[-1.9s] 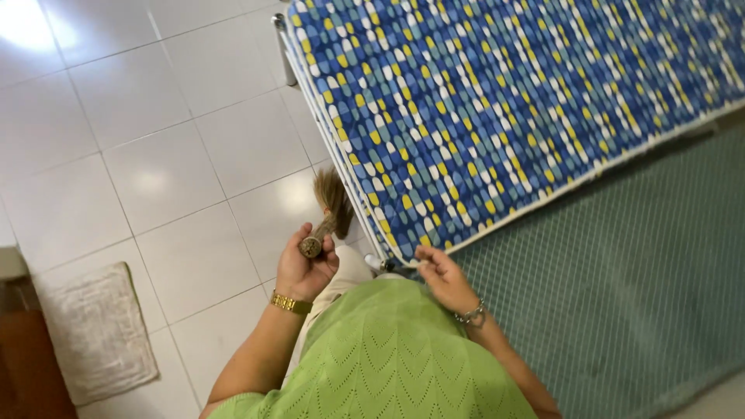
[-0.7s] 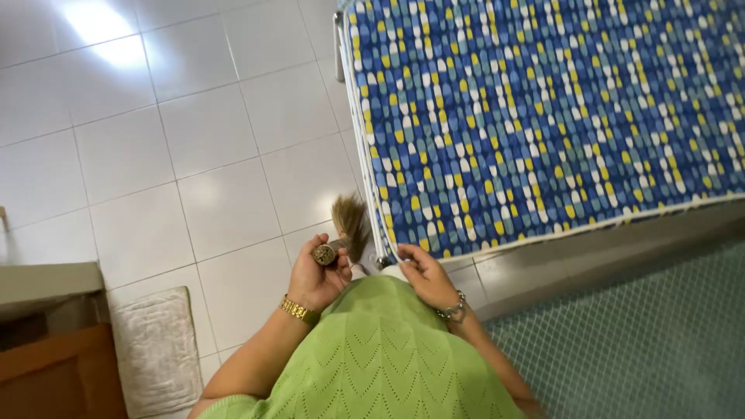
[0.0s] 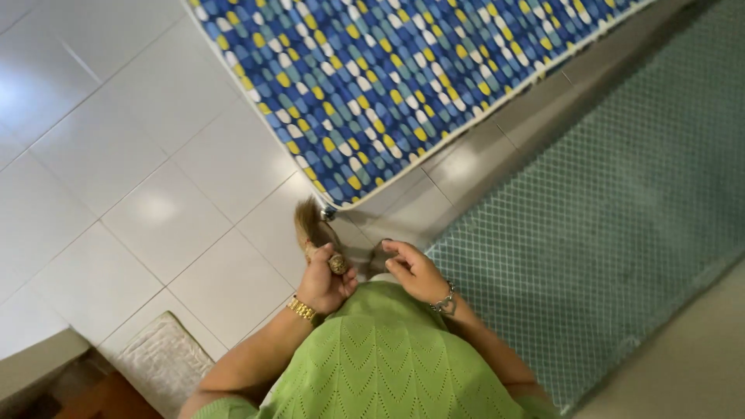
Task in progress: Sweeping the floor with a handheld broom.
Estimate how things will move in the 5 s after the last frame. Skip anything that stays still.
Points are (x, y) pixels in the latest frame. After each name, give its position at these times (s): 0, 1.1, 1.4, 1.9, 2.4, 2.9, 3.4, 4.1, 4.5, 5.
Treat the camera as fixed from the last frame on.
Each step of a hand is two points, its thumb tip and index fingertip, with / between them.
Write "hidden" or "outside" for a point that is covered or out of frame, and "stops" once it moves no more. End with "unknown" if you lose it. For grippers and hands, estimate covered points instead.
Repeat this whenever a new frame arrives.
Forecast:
straw broom: (317, 239) (519, 181) (549, 127) (631, 72) (712, 21) (715, 17) (730, 28) outside outside outside
left hand: (330, 244)/(341, 255) (531, 211)/(528, 219) (543, 179)/(545, 185) (631, 116)/(630, 127) outside/(733, 70) outside outside/(737, 71) outside outside outside
right hand: (389, 264)/(385, 245) (495, 223)/(519, 203) (530, 191)/(554, 159) (601, 118)/(617, 107) (690, 66)/(711, 53) (692, 61)/(697, 53) (706, 71)/(721, 60) outside outside outside

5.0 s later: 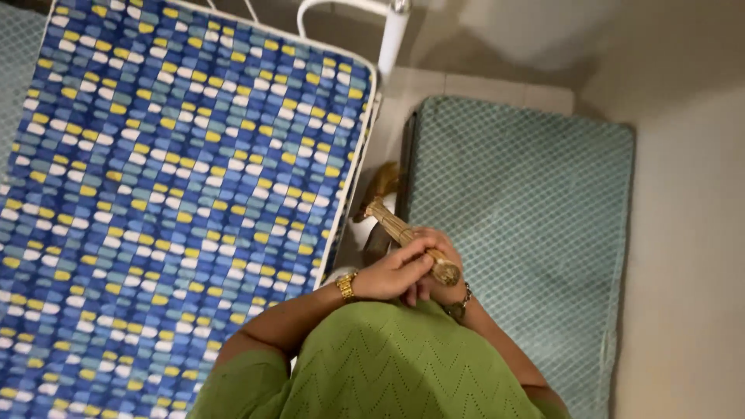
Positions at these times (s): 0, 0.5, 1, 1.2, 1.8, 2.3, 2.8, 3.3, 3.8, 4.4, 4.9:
straw broom: (389, 220) (410, 130) (433, 115) (433, 102) (481, 88) (569, 54) (526, 91) (441, 67) (412, 88) (391, 102) (394, 202)
left hand: (428, 257)/(440, 245) (457, 174)/(470, 162) (441, 152)/(454, 152) (433, 122)/(440, 113) (429, 138)/(427, 141) (495, 90)/(503, 80) (466, 95)/(477, 87) (408, 81)/(410, 71) (361, 114)/(358, 114) (358, 145)/(357, 143) (357, 240)/(356, 236)
right hand: (410, 264)/(416, 241) (435, 182)/(446, 158) (435, 160)/(442, 141) (436, 127)/(424, 125) (447, 137)/(455, 119) (495, 154)/(500, 148) (527, 118)/(536, 112) (510, 122)/(517, 115) (466, 212)/(471, 202) (451, 233)/(457, 221) (446, 343)/(449, 333)

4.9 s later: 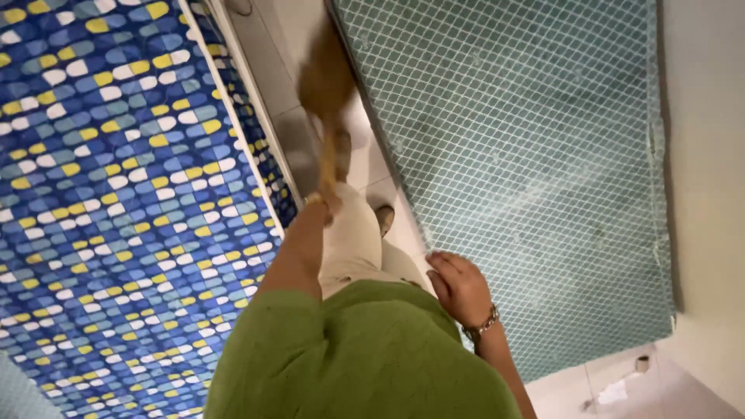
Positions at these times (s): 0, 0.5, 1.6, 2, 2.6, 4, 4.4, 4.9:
straw broom: (328, 122) (320, 200) (372, 266) (377, 240) (443, 367) outside outside outside
left hand: (314, 188)/(313, 183) (270, 267)/(272, 252) (305, 306)/(305, 288) (369, 324)/(365, 318) (398, 371)/(390, 359) outside outside outside
right hand: (431, 272)/(430, 260) (430, 314)/(428, 302) (426, 388)/(429, 378) outside outside outside outside outside

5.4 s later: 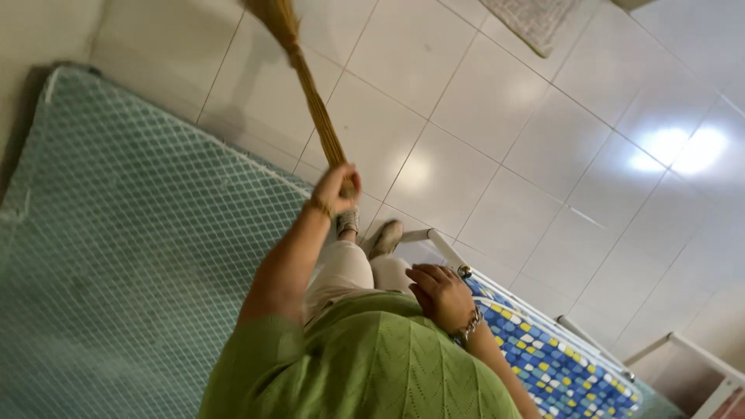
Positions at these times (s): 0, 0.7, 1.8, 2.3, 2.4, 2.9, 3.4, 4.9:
straw broom: (303, 76) (524, 167) (595, 59) outside outside outside outside outside
left hand: (352, 165)/(349, 170) (499, 177)/(499, 186) (566, 89)/(559, 96) (460, 16)/(458, 24) (497, 2)/(498, 11) (698, 39)/(692, 50) (545, 44)/(548, 44) (595, 55)/(598, 63)
right hand: (414, 288)/(409, 272) (527, 199)/(526, 190) (620, 92)/(619, 82) (656, 29)/(657, 15) (667, 20)/(669, 6) (738, 52)/(738, 47) outside outside

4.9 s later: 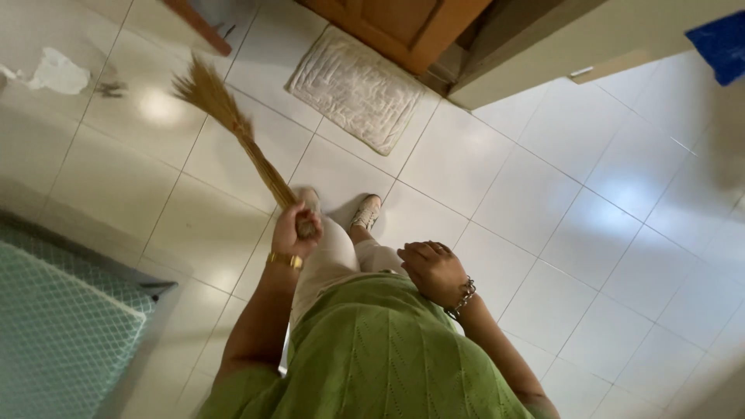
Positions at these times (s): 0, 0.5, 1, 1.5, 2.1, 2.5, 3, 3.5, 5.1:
straw broom: (247, 140) (363, 230) (342, 292) (455, 313) (580, 289) (652, 233) (510, 208) (407, 207) (301, 171)
left hand: (301, 202)/(303, 209) (322, 283)/(331, 291) (339, 335)/(340, 336) (439, 349)/(440, 353) (549, 330)/(544, 333) (634, 279)/(629, 286) (489, 256)/(485, 265) (492, 280)/(497, 286) (324, 228)/(320, 231)
right hand: (403, 265)/(400, 252) (381, 346)/(380, 333) (398, 408)/(399, 394) outside (575, 385)/(576, 373) (613, 346)/(611, 335) (642, 309)/(635, 299) (616, 305)/(605, 295) (414, 129)/(411, 126)

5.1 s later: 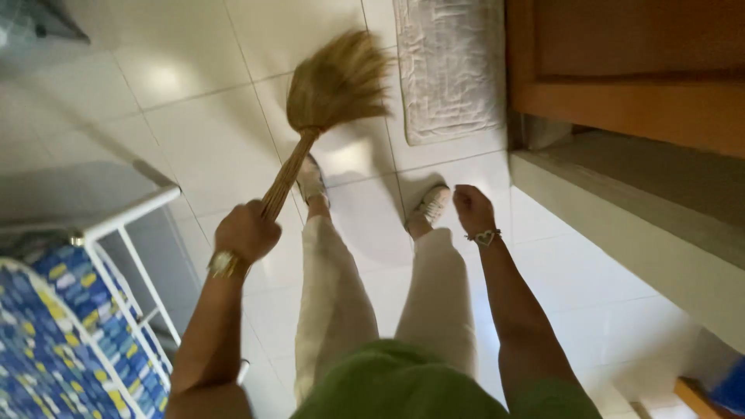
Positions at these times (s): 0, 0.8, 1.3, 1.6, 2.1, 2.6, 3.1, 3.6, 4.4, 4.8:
straw broom: (307, 137) (314, 121) (316, 115) (311, 119) (306, 147) (338, 203) (477, 322) (366, 73) (487, 116) outside
small green-edged floor mat: (451, 64) (457, 102) (521, 57) (524, 51) (517, 287) (485, 288) (449, 249) (449, 249) (449, 249) hidden
right hand: (454, 198)/(455, 191) (422, 138)/(421, 139) (497, 55)/(492, 57) (559, 66)/(555, 71) (581, 378)/(583, 359) (453, 339)/(464, 324) (439, 384)/(447, 370) (452, 315)/(455, 300) (502, 229)/(503, 211) (574, 118)/(540, 122)

